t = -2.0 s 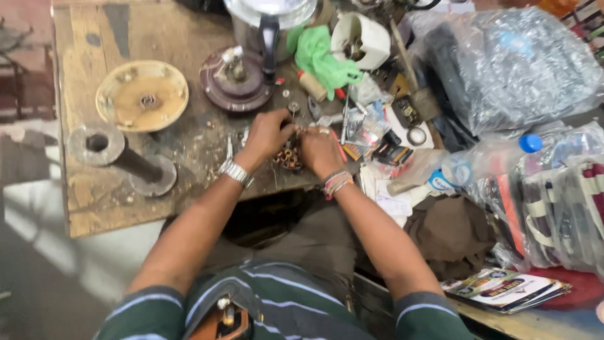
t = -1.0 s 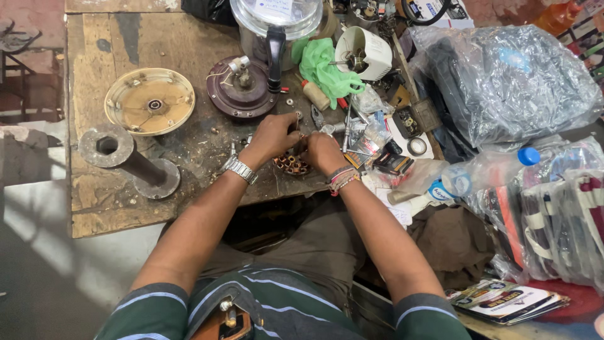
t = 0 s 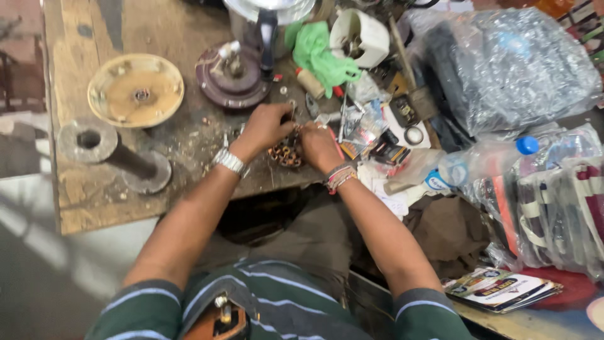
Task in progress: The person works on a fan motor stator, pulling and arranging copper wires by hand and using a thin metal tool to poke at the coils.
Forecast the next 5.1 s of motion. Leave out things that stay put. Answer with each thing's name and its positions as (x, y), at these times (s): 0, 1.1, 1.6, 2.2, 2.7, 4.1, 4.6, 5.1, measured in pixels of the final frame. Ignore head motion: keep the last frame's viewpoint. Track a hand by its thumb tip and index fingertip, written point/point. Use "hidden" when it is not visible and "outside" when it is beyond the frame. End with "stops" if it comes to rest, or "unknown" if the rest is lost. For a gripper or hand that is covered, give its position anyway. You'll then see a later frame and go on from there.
thin metal pick: (293, 111) (298, 112) (302, 105) (307, 98) (301, 114) (292, 113) stops

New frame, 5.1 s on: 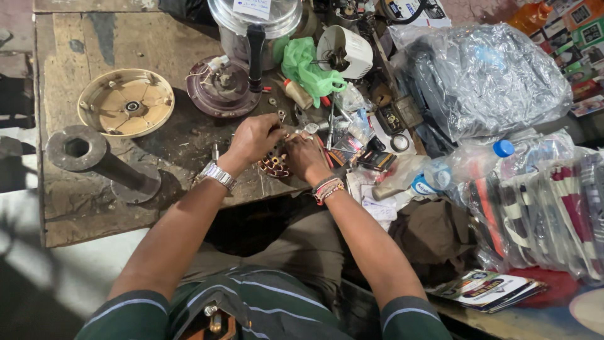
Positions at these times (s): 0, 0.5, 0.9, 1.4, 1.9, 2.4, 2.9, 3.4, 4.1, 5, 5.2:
copper-wound fan motor stator: (277, 158) (276, 157) (277, 157) (277, 158) (278, 145) (277, 149) stops
thin metal pick: (282, 120) (276, 112) (275, 120) (271, 124) (266, 119) stops
left hand: (282, 132)/(276, 128) (281, 125)/(272, 123) (280, 135)/(274, 127) (278, 136)/(273, 128) (262, 127)/(259, 125) (276, 156)/(275, 152) (272, 145)/(276, 144) (279, 151)/(280, 151) (280, 149)/(281, 148) (278, 151)/(280, 154) (278, 151)/(279, 154)

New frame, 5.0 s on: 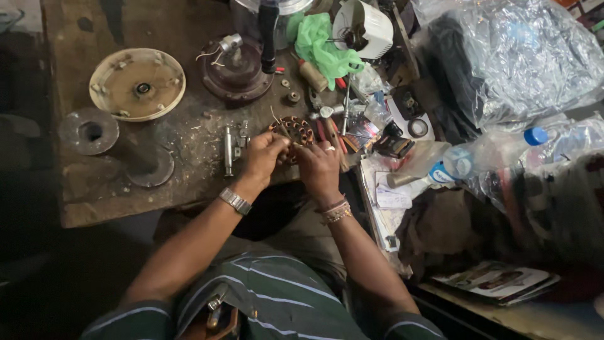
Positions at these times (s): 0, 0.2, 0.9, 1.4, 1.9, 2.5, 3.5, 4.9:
left hand: (288, 139)/(290, 143) (288, 140)/(288, 142) (289, 136)/(288, 137) (292, 141)/(291, 139) (274, 129)/(271, 133) (297, 125)/(292, 116) (288, 120)/(280, 116) (288, 120)/(280, 117)
right hand: (300, 156)/(296, 149) (301, 151)/(299, 147) (295, 153)/(300, 149) (298, 157)/(300, 148) (304, 154)/(305, 151) (303, 157)/(303, 153) (314, 144)/(310, 136) (300, 146)/(305, 137)

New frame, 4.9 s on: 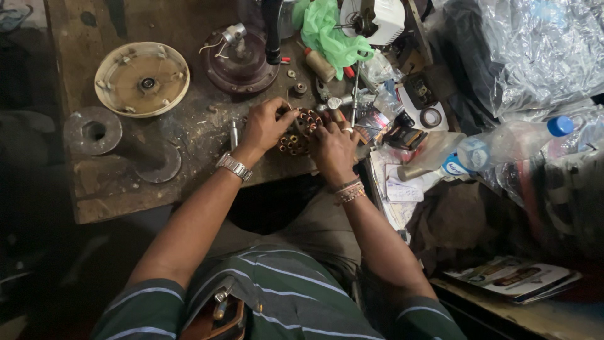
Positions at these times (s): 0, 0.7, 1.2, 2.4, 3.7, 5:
thin metal pick: (289, 100) (293, 94) (295, 94) (295, 97) (286, 101) (277, 106)
right hand: (310, 139)/(315, 130) (306, 131)/(311, 122) (306, 124)/(315, 120) (302, 130)/(305, 117) (305, 130)/(304, 118) (305, 130)/(303, 122)

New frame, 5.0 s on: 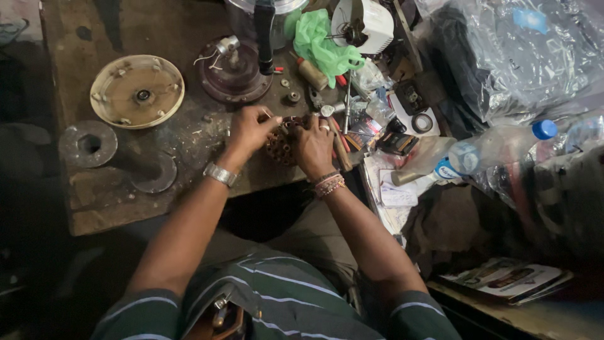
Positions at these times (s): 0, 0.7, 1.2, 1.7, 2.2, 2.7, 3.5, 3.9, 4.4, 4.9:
thin metal pick: (269, 115) (270, 117) (271, 115) (274, 115) (271, 116) (266, 115) (272, 112) (277, 107) stops
left hand: (280, 119)/(276, 122) (281, 123)/(271, 117) (280, 121)/(271, 118) (279, 119)/(270, 113) (280, 124)/(269, 117) (280, 121)/(268, 122) (283, 118)/(272, 105) (286, 115)/(276, 104) stops
right hand: (297, 139)/(295, 130) (294, 139)/(297, 132) (295, 137)/(296, 130) (292, 139)/(294, 127) (292, 141)/(294, 129) (299, 145)/(290, 121) (304, 147)/(308, 139) (304, 141)/(303, 131) (305, 143)/(305, 134) (296, 138)/(293, 128)

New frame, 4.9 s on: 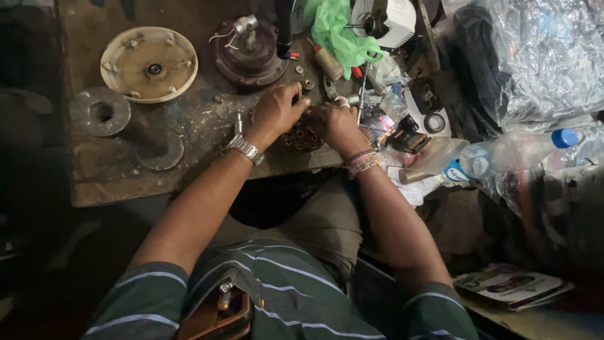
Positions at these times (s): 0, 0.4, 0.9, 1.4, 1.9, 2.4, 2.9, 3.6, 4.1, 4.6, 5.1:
thin metal pick: (300, 92) (301, 92) (301, 90) (304, 92) (308, 92) (310, 88) (301, 91) (288, 95) (287, 95) stops
left hand: (308, 100)/(297, 95) (308, 101)/(299, 93) (309, 100)/(298, 96) (313, 103)/(301, 97) (315, 104)/(306, 93) (311, 105)/(302, 99) (306, 107)/(291, 100) (299, 102)/(296, 106) (299, 102)/(288, 104) (297, 98)/(293, 106) (297, 96)/(290, 101)
right hand: (312, 127)/(309, 116) (315, 128)/(325, 122) (319, 125)/(319, 125) (311, 127)/(313, 126) (313, 127)/(312, 119) (313, 129)/(308, 121) (313, 123)/(312, 119) (314, 123)/(314, 119) (311, 125)/(311, 119) stops

